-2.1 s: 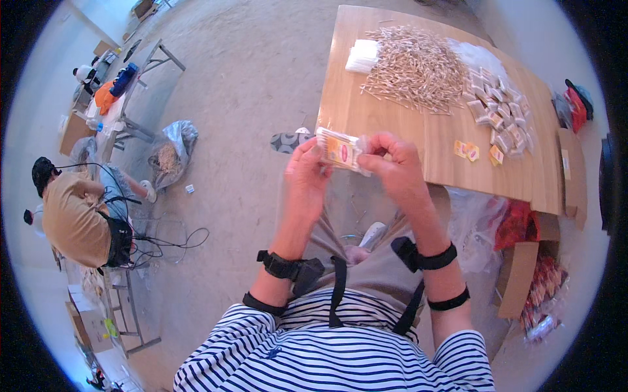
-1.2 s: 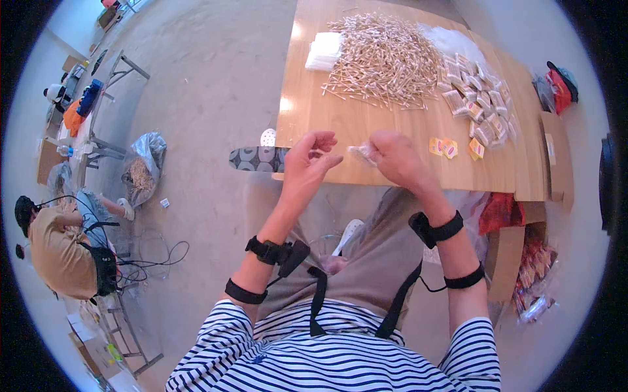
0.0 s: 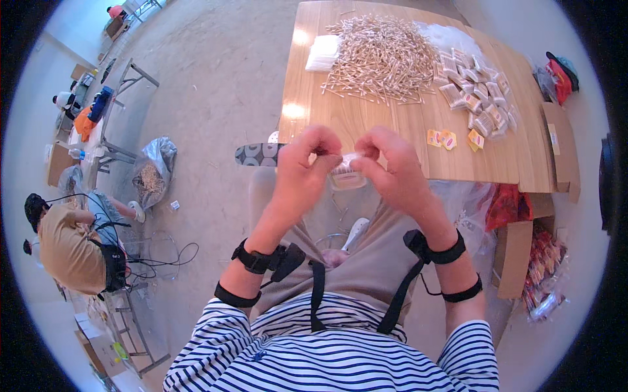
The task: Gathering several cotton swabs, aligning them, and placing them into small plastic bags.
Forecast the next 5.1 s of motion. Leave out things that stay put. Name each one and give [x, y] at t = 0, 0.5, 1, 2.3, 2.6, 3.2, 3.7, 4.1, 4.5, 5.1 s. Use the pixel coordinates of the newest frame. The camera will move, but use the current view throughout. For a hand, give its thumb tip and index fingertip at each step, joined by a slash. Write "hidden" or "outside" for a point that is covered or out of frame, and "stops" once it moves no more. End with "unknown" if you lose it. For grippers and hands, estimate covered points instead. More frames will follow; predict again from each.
small labeled plastic bag of cotton swabs: [347, 173] [352, 177] [354, 175] [353, 156] [349, 154] [377, 133] [373, 150] [375, 157] [357, 160] [369, 173]
left hand: [334, 158]/[334, 145] [342, 161]/[340, 144] [338, 169]/[330, 152] [348, 164]/[347, 152] [349, 163]/[349, 153] [339, 167]/[337, 163] [362, 166]/[357, 137] [365, 175]/[360, 139] [356, 173]/[353, 161] [349, 161]/[349, 163]
right hand: [354, 164]/[362, 156] [344, 184]/[358, 174] [348, 183]/[360, 175] [362, 150]/[365, 149] [353, 152]/[359, 148] [377, 131]/[384, 133] [388, 140]/[378, 142] [396, 144]/[388, 148] [362, 171]/[369, 154] [370, 181]/[368, 180]

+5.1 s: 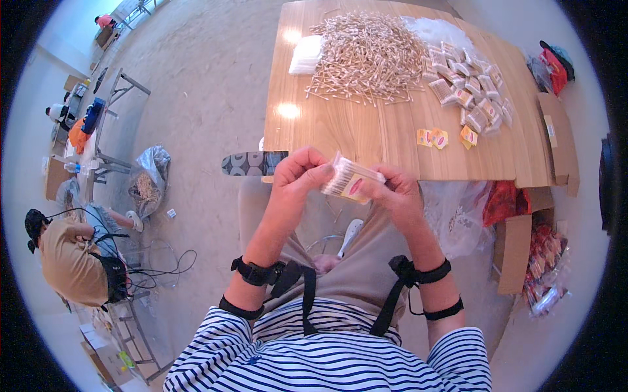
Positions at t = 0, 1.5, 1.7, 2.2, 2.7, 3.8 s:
small labeled plastic bag of cotton swabs: [352, 181] [366, 187] [363, 187] [370, 172] [357, 167] [445, 93]
left hand: [331, 171]/[331, 172] [348, 175]/[349, 173] [346, 170]/[344, 171] [370, 190]/[365, 166] [357, 175]/[355, 166] [334, 161]/[331, 157]
right hand: [354, 189]/[353, 188] [379, 155]/[377, 172] [377, 155]/[375, 172] [390, 149]/[384, 164] [364, 166]/[371, 164] [458, 96]/[459, 100]

